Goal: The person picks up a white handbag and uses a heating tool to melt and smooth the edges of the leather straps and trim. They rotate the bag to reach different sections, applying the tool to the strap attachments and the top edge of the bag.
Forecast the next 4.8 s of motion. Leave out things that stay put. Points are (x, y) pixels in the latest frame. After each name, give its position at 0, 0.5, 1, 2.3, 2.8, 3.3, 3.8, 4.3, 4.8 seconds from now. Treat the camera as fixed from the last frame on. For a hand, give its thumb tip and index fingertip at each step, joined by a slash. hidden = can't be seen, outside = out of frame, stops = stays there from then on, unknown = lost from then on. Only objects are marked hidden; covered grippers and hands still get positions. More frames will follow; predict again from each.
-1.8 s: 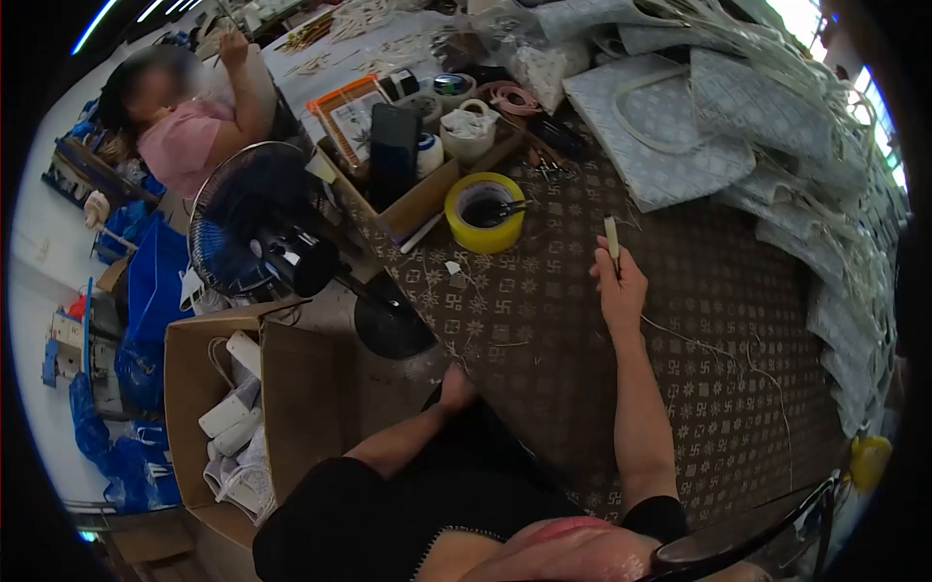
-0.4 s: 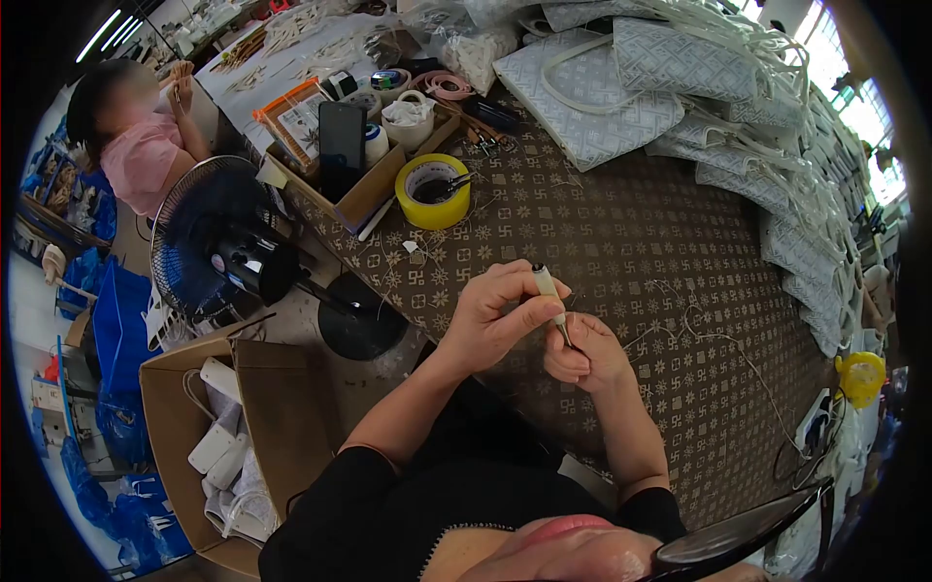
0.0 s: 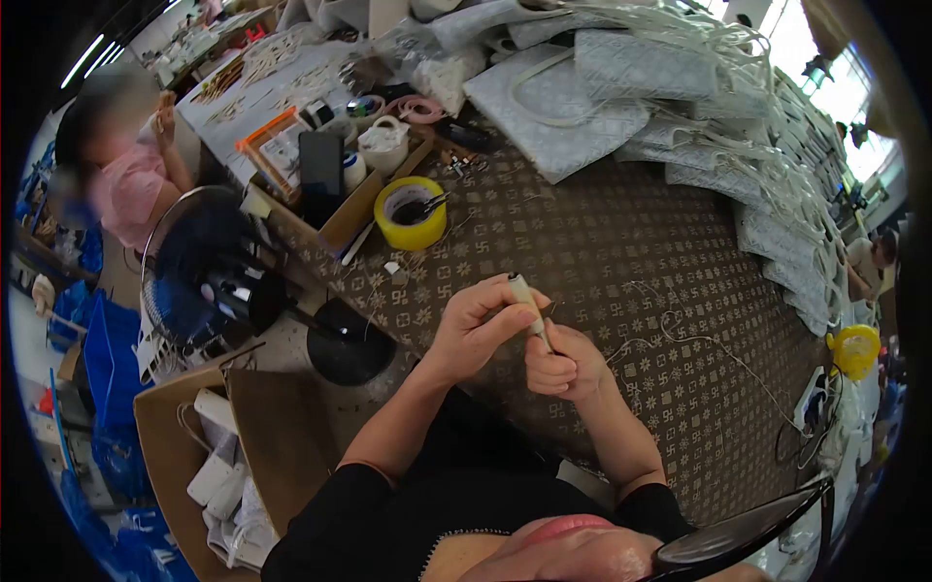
pen-shaped heating tool with cream grip: (533, 314) (550, 303) (591, 304) (677, 302) hidden hidden hidden (735, 468) (708, 446)
white patterned handbag: (478, 22) (478, 22) (478, 22) outside (588, 174) (565, 414) (576, 399) (581, 409) (583, 414)
left hand: (530, 315)/(541, 307) (519, 288)/(538, 276) (549, 295)/(564, 272) outside outside (514, 322)/(513, 317) (520, 321)/(511, 319) (516, 333)/(512, 329) (579, 329)/(552, 286)
right hand: (549, 318)/(541, 354) (578, 328)/(552, 302) (630, 314)/(604, 294) (697, 290)/(694, 289) (756, 361)/(751, 370) (760, 436)/(744, 454) (768, 442)/(744, 464) (775, 446)/(748, 475) (753, 427)/(728, 449)

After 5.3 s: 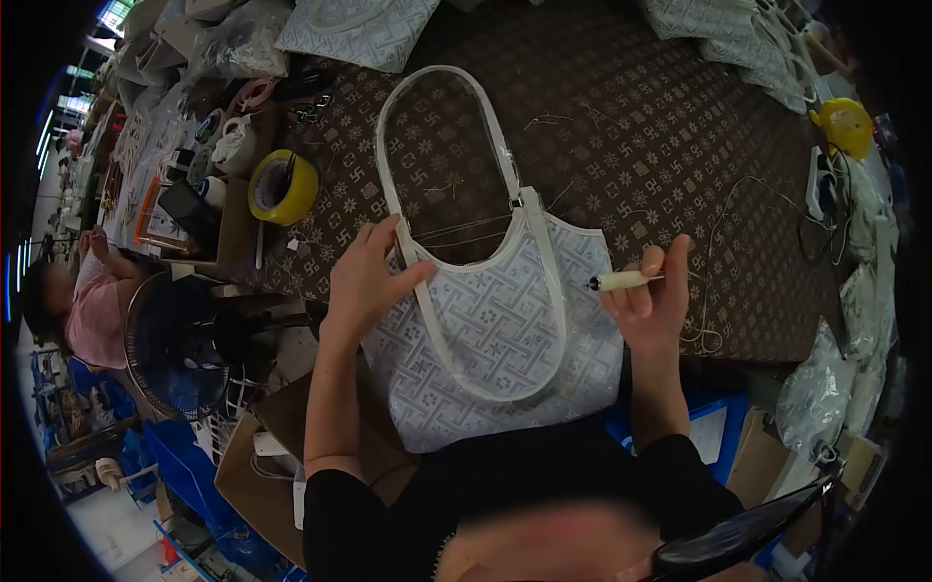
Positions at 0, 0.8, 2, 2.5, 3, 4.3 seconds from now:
pen-shaped heating tool with cream grip: (635, 279) (604, 290) (776, 366) (702, 327) (753, 361) (778, 359)
white patterned handbag: (495, 338) (478, 349) (467, 362) (473, 372) (444, 401) (453, 181)
left hand: (430, 273)/(398, 232) (490, 232)/(489, 229) (295, 126)/(323, 121) (437, 297)/(420, 281) (377, 295)/(368, 287) (319, 357)/(325, 338)
right hand: (684, 244)/(655, 279) (641, 267)/(612, 277) (799, 346)/(787, 383) (744, 309)/(723, 342) (791, 356)/(769, 393) (800, 361)/(785, 390)

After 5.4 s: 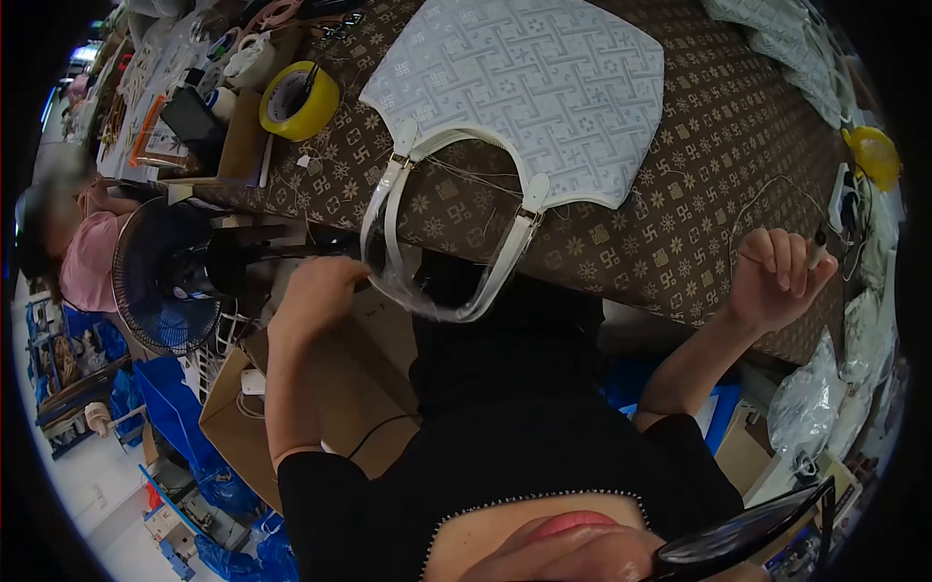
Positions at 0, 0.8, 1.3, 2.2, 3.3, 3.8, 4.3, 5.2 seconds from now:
pen-shaped heating tool with cream grip: (817, 250) (722, 211) (708, 202) (690, 208) (583, 192) (564, 190) (553, 177) (622, 153)
left hand: (345, 283)/(362, 276) (517, 177)/(522, 165) (503, 192)/(506, 181) (506, 195)/(506, 195) (489, 215)/(485, 198) (464, 184)/(463, 176) (465, 179)/(460, 176) (497, 235)/(480, 214)
right hand: (831, 256)/(819, 283) (779, 213)/(735, 194) (766, 204)/(719, 188) (751, 204)/(696, 197) (558, 213)/(558, 197) (568, 195)/(549, 179) (532, 179)/(529, 172) (622, 148)/(615, 136)

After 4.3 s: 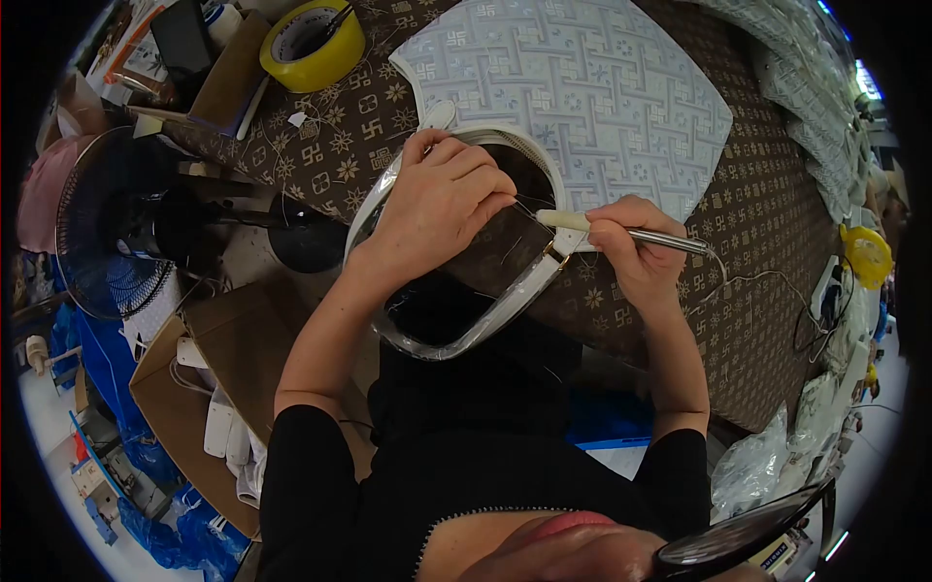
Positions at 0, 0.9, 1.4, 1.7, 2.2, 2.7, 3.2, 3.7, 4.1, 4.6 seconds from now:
pen-shaped heating tool with cream grip: (619, 230) (701, 229) (656, 256) (660, 264) (711, 262) (711, 255) (691, 254) (619, 280) (641, 247) (728, 254)
white patterned handbag: (568, 95) (568, 95) (583, 100) (576, 90) (583, 98) (592, 95) (574, 103) (573, 113) stops
left hand: (506, 198)/(502, 192) (533, 278)/(515, 245) (575, 294)/(582, 257) (618, 320)/(619, 258) (667, 364)/(678, 295) (637, 271)/(625, 233) (503, 257)/(508, 249) (496, 247)/(501, 239) (495, 253)/(502, 245) (243, 176)/(233, 160)
right hand: (592, 224)/(592, 215) (704, 225)/(698, 208) (626, 258)/(637, 235) (620, 270)/(648, 258) (671, 250)/(709, 252) (683, 252)/(714, 238) (653, 260)/(685, 240) (580, 297)/(583, 270) (596, 243)/(603, 221) (724, 246)/(711, 229)

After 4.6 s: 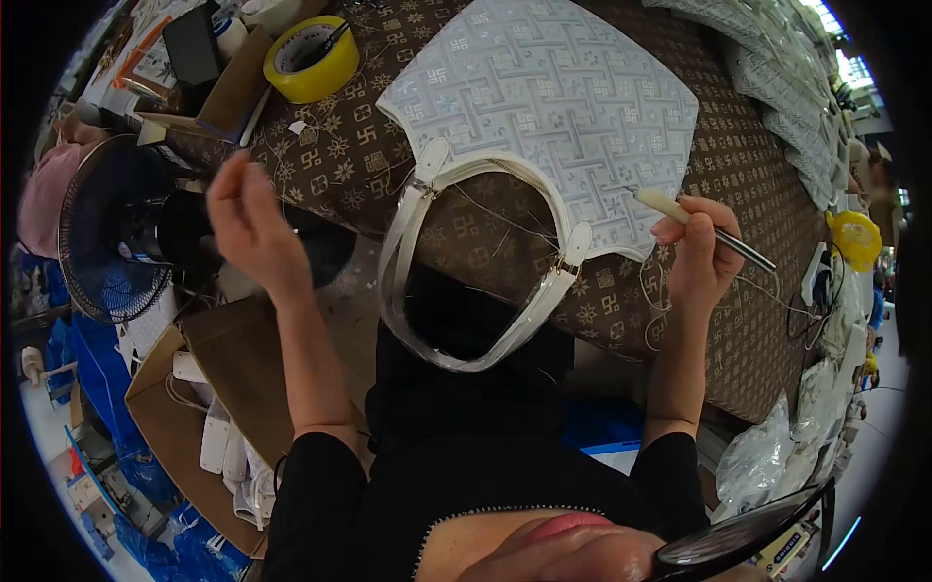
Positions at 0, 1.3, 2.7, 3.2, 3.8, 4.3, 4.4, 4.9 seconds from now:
pen-shaped heating tool with cream grip: (702, 224) (568, 218) (690, 231) (634, 265) (731, 222) (795, 223) (799, 219) (781, 190)
white patterned handbag: (546, 99) (546, 99) (546, 99) (584, 123) (599, 72) (611, 74) (622, 70) (631, 75)
left hand: (253, 168)/(244, 154) (484, 213)/(479, 207) (504, 289)/(490, 261) (582, 309)/(580, 284) (409, 392)/(415, 337) (493, 227)/(582, 125) (515, 246)/(610, 125) (406, 241)/(458, 234)
right hand: (697, 216)/(683, 203) (527, 222)/(528, 218) (675, 230)/(674, 211) (600, 269)/(618, 249) (697, 202)/(721, 184) (771, 190)/(786, 178) (779, 188)/(793, 176) (755, 166)/(765, 154)

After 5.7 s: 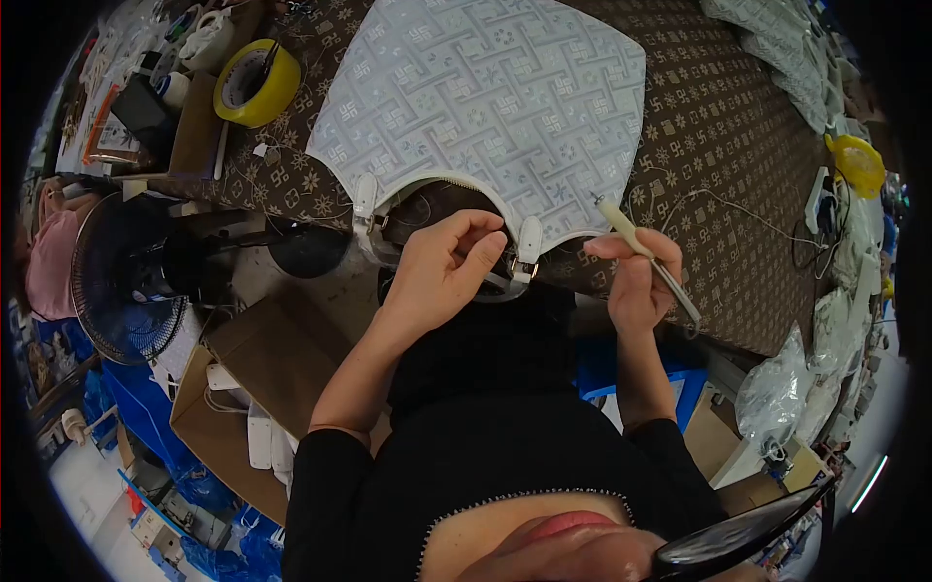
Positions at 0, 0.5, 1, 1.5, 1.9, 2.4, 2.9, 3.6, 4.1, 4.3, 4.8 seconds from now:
pen-shaped heating tool with cream grip: (647, 256) (665, 216) (592, 266) (597, 281) (653, 255) (710, 243) (712, 234) (713, 229) (706, 229) stops
white patterned handbag: (488, 105) (488, 105) (488, 105) (470, 117) (470, 96) (483, 77) (477, 78) (479, 76) (483, 80) (474, 87) (472, 83)
left hand: (498, 236)/(496, 231) (506, 234)/(514, 227) (493, 270)/(500, 249) (531, 273)/(548, 245) (581, 258)/(607, 213) (585, 181)/(623, 187) (621, 200)/(641, 200) (599, 171)/(636, 187) (613, 191)/(630, 194) (603, 205)/(614, 215) (558, 211)/(571, 192)
right hand: (635, 258)/(630, 234) (696, 215)/(646, 196) (564, 265)/(565, 262) (561, 280)/(568, 278) (584, 257)/(643, 222) (649, 225)/(716, 207) (653, 220)/(717, 198) (653, 225)/(716, 198) stops

